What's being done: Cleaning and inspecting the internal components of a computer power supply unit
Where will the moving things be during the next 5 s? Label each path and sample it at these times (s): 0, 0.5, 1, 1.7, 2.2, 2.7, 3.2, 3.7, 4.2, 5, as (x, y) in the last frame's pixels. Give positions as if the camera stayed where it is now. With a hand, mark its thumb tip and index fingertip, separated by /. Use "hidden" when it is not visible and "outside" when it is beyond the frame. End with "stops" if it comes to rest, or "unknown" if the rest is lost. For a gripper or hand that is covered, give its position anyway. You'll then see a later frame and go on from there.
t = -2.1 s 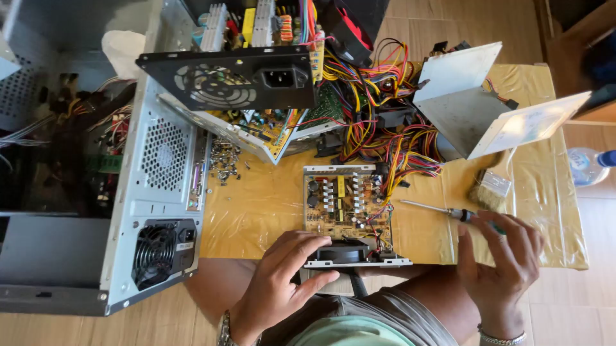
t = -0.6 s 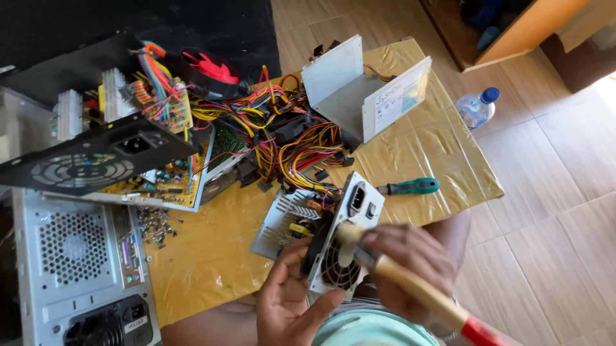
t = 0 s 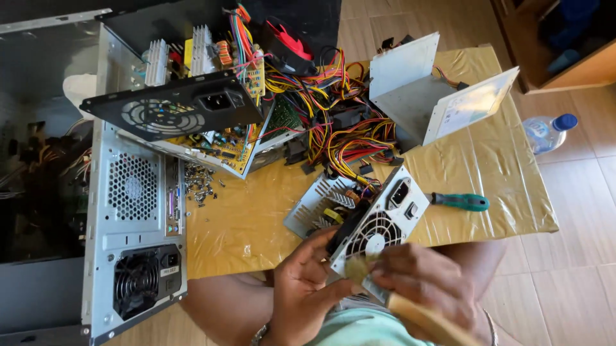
open power supply unit with fan: (356, 219) (351, 215) (343, 218) (348, 226) (332, 230) (309, 232) (307, 223) (299, 225) (307, 226) (309, 228)
wooden paintbrush with red tip: (409, 309) (405, 308) (452, 255) (470, 248) (458, 249) (439, 235) (286, 241) (276, 240) (335, 207) (311, 217)
left hand: (360, 287)/(339, 229) (347, 271)/(327, 225) (343, 270)/(325, 224) (349, 281)/(331, 236) (313, 281)/(320, 246) (311, 302)/(293, 251) (300, 272)/(273, 251) (281, 269)/(271, 253) (296, 268)/(274, 249) (308, 274)/(287, 256)
right hand: (404, 313)/(377, 276) (390, 304)/(381, 270) (409, 223)/(418, 210) (420, 209)/(422, 205) (409, 261)/(406, 219) (408, 253)/(407, 236) (292, 247)/(280, 235) (293, 242)/(298, 243) (333, 218)/(330, 198) (305, 214)/(307, 200)

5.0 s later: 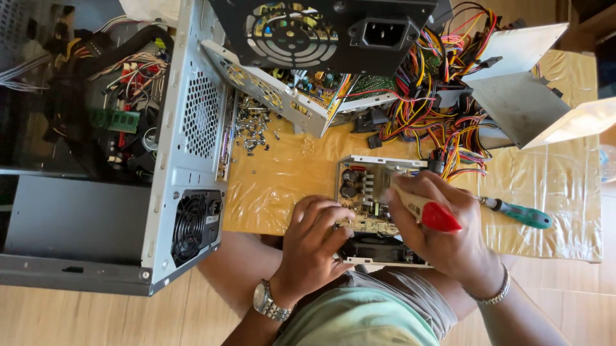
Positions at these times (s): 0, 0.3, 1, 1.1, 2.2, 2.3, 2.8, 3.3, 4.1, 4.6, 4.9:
wooden paintbrush with red tip: (416, 204) (436, 215) (448, 211) (441, 227) (483, 223) (507, 239) (471, 245) (495, 217) (448, 218) (472, 244) (471, 241)
left hand: (373, 257)/(348, 233) (365, 260)/(348, 235) (377, 267)/(349, 238) (375, 261)/(347, 238) (374, 260)/(350, 238) (371, 264)/(354, 234) (368, 266)/(354, 237) (357, 262)/(355, 234) (368, 259)/(355, 240) (383, 257)/(357, 237) (370, 259)/(358, 239)
right hand: (391, 196)/(396, 181) (414, 216)/(413, 208) (424, 197)/(429, 186) (429, 216)/(436, 224) (456, 215)/(463, 214) (473, 232)/(478, 221) (453, 248)/(437, 242) (468, 210)/(465, 209) (430, 209)/(440, 204) (446, 241)/(437, 225) (460, 241)/(472, 248)

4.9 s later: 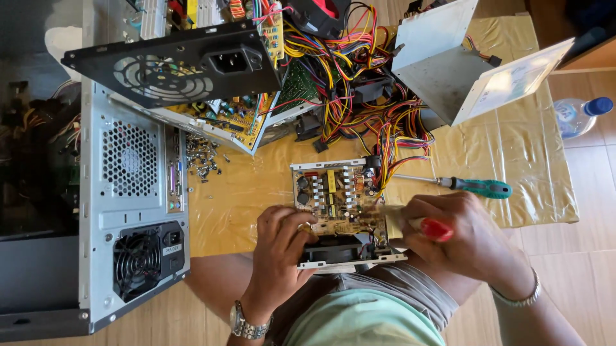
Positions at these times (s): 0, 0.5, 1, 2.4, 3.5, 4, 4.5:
open power supply unit with fan: (341, 211) (341, 211) (340, 212) (354, 215) (375, 229) (387, 227) (388, 229)
wooden paintbrush with red tip: (416, 225) (405, 222) (455, 195) (477, 247) (414, 281) (410, 272) (423, 290)
left hand: (330, 259)/(312, 242) (327, 254)/(311, 240) (329, 255)/(311, 240) (362, 270)/(331, 241) (326, 259)/(323, 219) (358, 264)/(371, 244) (365, 269)/(384, 254)
right hand: (406, 227)/(418, 231) (385, 225)/(400, 228) (425, 189)/(422, 185) (449, 230)/(467, 258) (400, 264)/(420, 287) (382, 275)/(390, 271) (404, 282)/(387, 257)

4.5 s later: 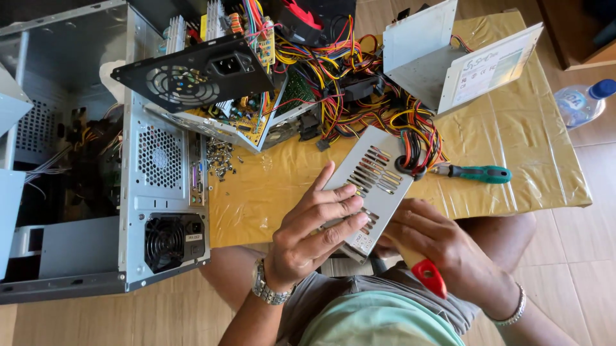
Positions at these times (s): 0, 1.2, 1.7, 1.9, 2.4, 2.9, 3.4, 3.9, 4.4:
open power supply unit with fan: (368, 195) (374, 187) (370, 184) (368, 184) (363, 184) (359, 186) (344, 188) (348, 189) (350, 190)
wooden paintbrush with red tip: (412, 258) (435, 247) (410, 273) (413, 269) (446, 215) (458, 193) (425, 174) (427, 163) (486, 196)
left hand: (349, 231)/(365, 217) (347, 225)/(366, 214) (351, 222)/(365, 209) (349, 221)/(361, 208) (349, 220)/(359, 207) (339, 222)/(347, 208) (320, 210)/(316, 209) (326, 210)/(325, 211) (320, 215)/(326, 213)
right hand: (392, 250)/(380, 231) (415, 247)/(384, 235) (373, 280)/(362, 273) (377, 275)/(365, 265) (413, 219)/(405, 208) (425, 190)/(424, 184) (396, 183)/(406, 169) (404, 178)/(410, 187) (450, 191)/(455, 187)

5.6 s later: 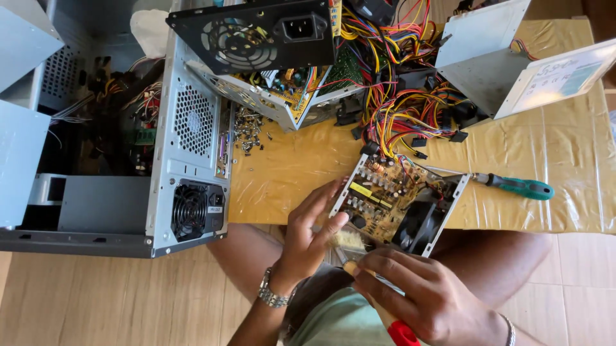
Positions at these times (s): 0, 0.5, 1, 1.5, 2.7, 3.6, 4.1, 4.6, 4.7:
open power supply unit with fan: (397, 207) (399, 202) (422, 203) (455, 186) (447, 195) (452, 196) (454, 197) (451, 197) (448, 195)
wooden paintbrush with red tip: (377, 298) (410, 276) (518, 211) (528, 267) (513, 228) (471, 210) (484, 221) (504, 226) (484, 221)
left hand: (344, 214)/(343, 179) (357, 248)/(347, 180) (396, 247)/(391, 212) (438, 234)/(417, 172) (421, 235)/(430, 201) (441, 236)/(436, 247) (441, 234)/(440, 244) (433, 230)/(431, 237) (437, 232)/(433, 238)
right hand: (375, 306)/(355, 277) (389, 278)/(392, 255) (504, 202)/(492, 208) (496, 272)/(475, 252) (474, 214)/(494, 210) (466, 205)/(491, 228) (471, 217)/(517, 248) (477, 212)/(521, 241) (469, 204)/(499, 231)

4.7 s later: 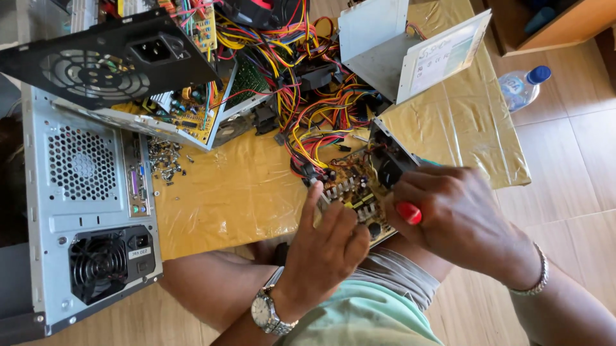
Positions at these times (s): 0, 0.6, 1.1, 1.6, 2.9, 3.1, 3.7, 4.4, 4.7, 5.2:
wooden paintbrush with red tip: (398, 208) (398, 206) (411, 210) (385, 178) (378, 210) (379, 212) (384, 237) (410, 228) (435, 266) (431, 262)
left hand: (364, 226)/(360, 233) (358, 234)/(356, 239) (351, 218)/(355, 221) (347, 229)/(345, 238) (340, 232)/(346, 240) (340, 232)/(347, 240) (342, 230)/(347, 238) (337, 228)/(344, 210) (323, 224)/(336, 184) (314, 223)/(336, 198)
right hand: (382, 194)/(413, 214) (374, 203)/(402, 209) (386, 194)/(407, 215) (363, 166)/(384, 180) (371, 211)/(370, 217) (369, 216)/(373, 214) (371, 239)/(359, 222) (390, 234)/(387, 216) (408, 261)/(406, 236) (434, 267)/(418, 241)

